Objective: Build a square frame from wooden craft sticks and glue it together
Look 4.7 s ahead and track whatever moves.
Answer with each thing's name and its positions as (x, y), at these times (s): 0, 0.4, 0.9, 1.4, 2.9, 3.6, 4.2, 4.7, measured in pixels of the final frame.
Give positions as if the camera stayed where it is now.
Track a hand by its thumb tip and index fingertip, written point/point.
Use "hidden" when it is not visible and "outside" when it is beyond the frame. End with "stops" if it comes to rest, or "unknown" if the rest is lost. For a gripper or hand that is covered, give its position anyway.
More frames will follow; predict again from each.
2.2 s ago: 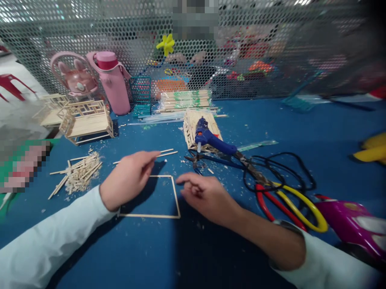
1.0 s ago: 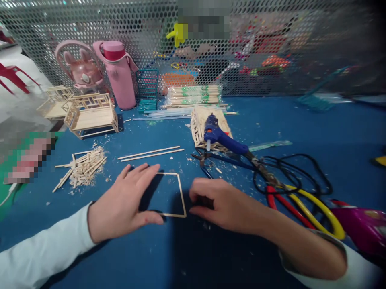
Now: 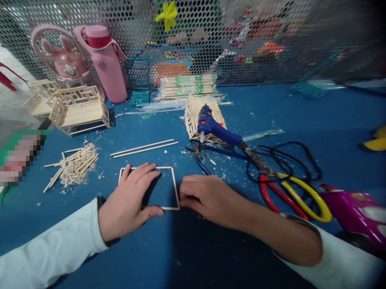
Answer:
left hand: (163, 211)/(161, 174) (162, 210)/(163, 170) (136, 176)/(145, 156) (66, 143)/(76, 144) (107, 207)/(112, 202) (103, 209)/(112, 206) (95, 169)/(106, 163) (114, 205)/(113, 202)
right hand: (180, 200)/(183, 205) (182, 198)/(183, 200) (181, 181)/(172, 181) (179, 183)/(171, 178) (132, 206)/(125, 204) (133, 208)/(127, 209) (130, 208)/(126, 209) (134, 207)/(126, 210)

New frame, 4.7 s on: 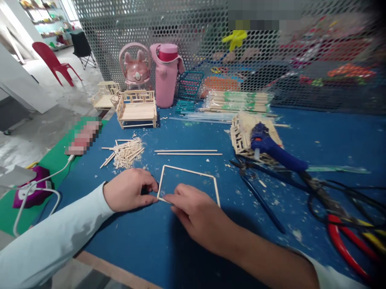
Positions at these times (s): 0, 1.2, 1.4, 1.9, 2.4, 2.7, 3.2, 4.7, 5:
left hand: (156, 198)/(154, 195) (159, 195)/(156, 200) (160, 191)/(153, 196) (211, 178)/(208, 179) (210, 177)/(209, 181) (211, 177)/(210, 181) (200, 175)/(214, 169) (198, 215)/(198, 215) (175, 197)/(179, 189)
right hand: (175, 206)/(165, 206) (195, 201)/(182, 192) (239, 185)/(237, 192) (226, 202)/(215, 203) (221, 203)/(218, 206) (222, 201)/(218, 205) (228, 201)/(212, 199) (225, 213)/(223, 221) (230, 218)/(226, 214)

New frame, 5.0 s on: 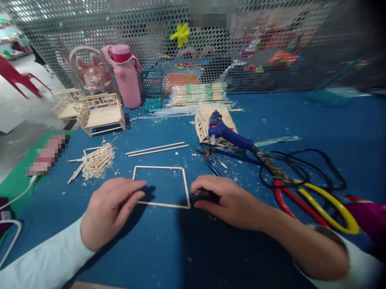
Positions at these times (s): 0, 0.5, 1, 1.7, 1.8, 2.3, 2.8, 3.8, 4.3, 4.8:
blue hot glue gun: (225, 132) (225, 132) (225, 132) (225, 132) (225, 132) (225, 132) (224, 132) (265, 114) (224, 155) (215, 159)
left hand: (141, 194)/(145, 186) (126, 203)/(129, 201) (127, 203)/(131, 203) (163, 174)/(166, 171) (166, 173)/(170, 171) (168, 173)/(178, 169) (172, 176)/(182, 170) (185, 204)/(187, 181) (186, 208)/(189, 185) (186, 208)/(188, 185)
right hand: (195, 201)/(193, 199) (191, 203)/(194, 210) (189, 201)/(192, 209) (195, 182)/(179, 169) (197, 183)/(180, 169) (194, 176)/(183, 172) (228, 140)/(223, 125) (249, 126)/(245, 121) (230, 158)/(228, 169) (221, 162)/(222, 173)

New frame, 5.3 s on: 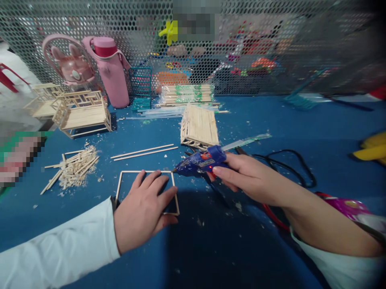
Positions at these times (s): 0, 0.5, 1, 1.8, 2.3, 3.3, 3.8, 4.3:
blue hot glue gun: (205, 162) (206, 161) (249, 136) (302, 106) (253, 125) (222, 133) stops
slatted wooden stick platform: (200, 126) (200, 126) (200, 126) (217, 124) (208, 126) stops
left hand: (174, 213)/(178, 188) (174, 214)/(178, 189) (169, 140)/(166, 136) (195, 118)/(196, 114) (155, 193)/(156, 165) (160, 213)/(153, 193) (115, 175)/(119, 164) (102, 161)/(105, 153)
right hand: (209, 166)/(213, 177) (210, 166)/(213, 177) (255, 137)/(238, 148) (313, 104)/(281, 126) (245, 134)/(240, 129) (183, 202)/(175, 209) (180, 201)/(179, 207) (178, 201)/(177, 200)

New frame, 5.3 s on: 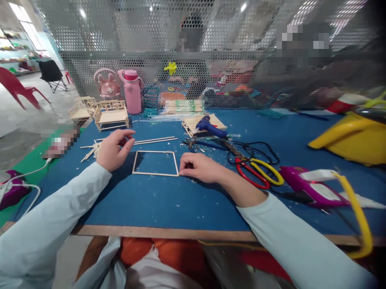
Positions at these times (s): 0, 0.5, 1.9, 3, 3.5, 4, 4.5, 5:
left hand: (134, 141)/(136, 135) (141, 155)/(139, 152) (147, 174)/(149, 141) (148, 175)/(148, 142) (137, 174)/(128, 175) (139, 173)/(132, 176) (137, 174)/(132, 173) (137, 173)/(133, 168)
right hand: (180, 173)/(182, 173) (181, 175)/(184, 175) (173, 179)/(171, 138) (173, 180)/(174, 157) (182, 175)/(182, 174) (181, 173)/(181, 177) (180, 172)/(181, 176) (180, 172)/(178, 170)

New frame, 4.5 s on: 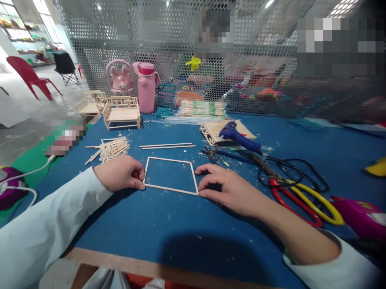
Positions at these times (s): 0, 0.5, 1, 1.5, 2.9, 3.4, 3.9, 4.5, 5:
left hand: (146, 186)/(140, 184) (146, 185)/(142, 177) (147, 185)/(148, 162) (146, 185)/(147, 160) (146, 186)/(150, 157) (146, 186)/(149, 159) (151, 175)/(151, 157) (153, 158)/(149, 160) (149, 154)/(147, 158)
right hand: (199, 191)/(200, 195) (199, 190)/(196, 187) (196, 193)/(189, 165) (195, 194)/(189, 163) (191, 200)/(186, 163) (192, 201)/(187, 165) (190, 195)/(188, 160) (195, 183)/(189, 165) (195, 177)/(189, 166)

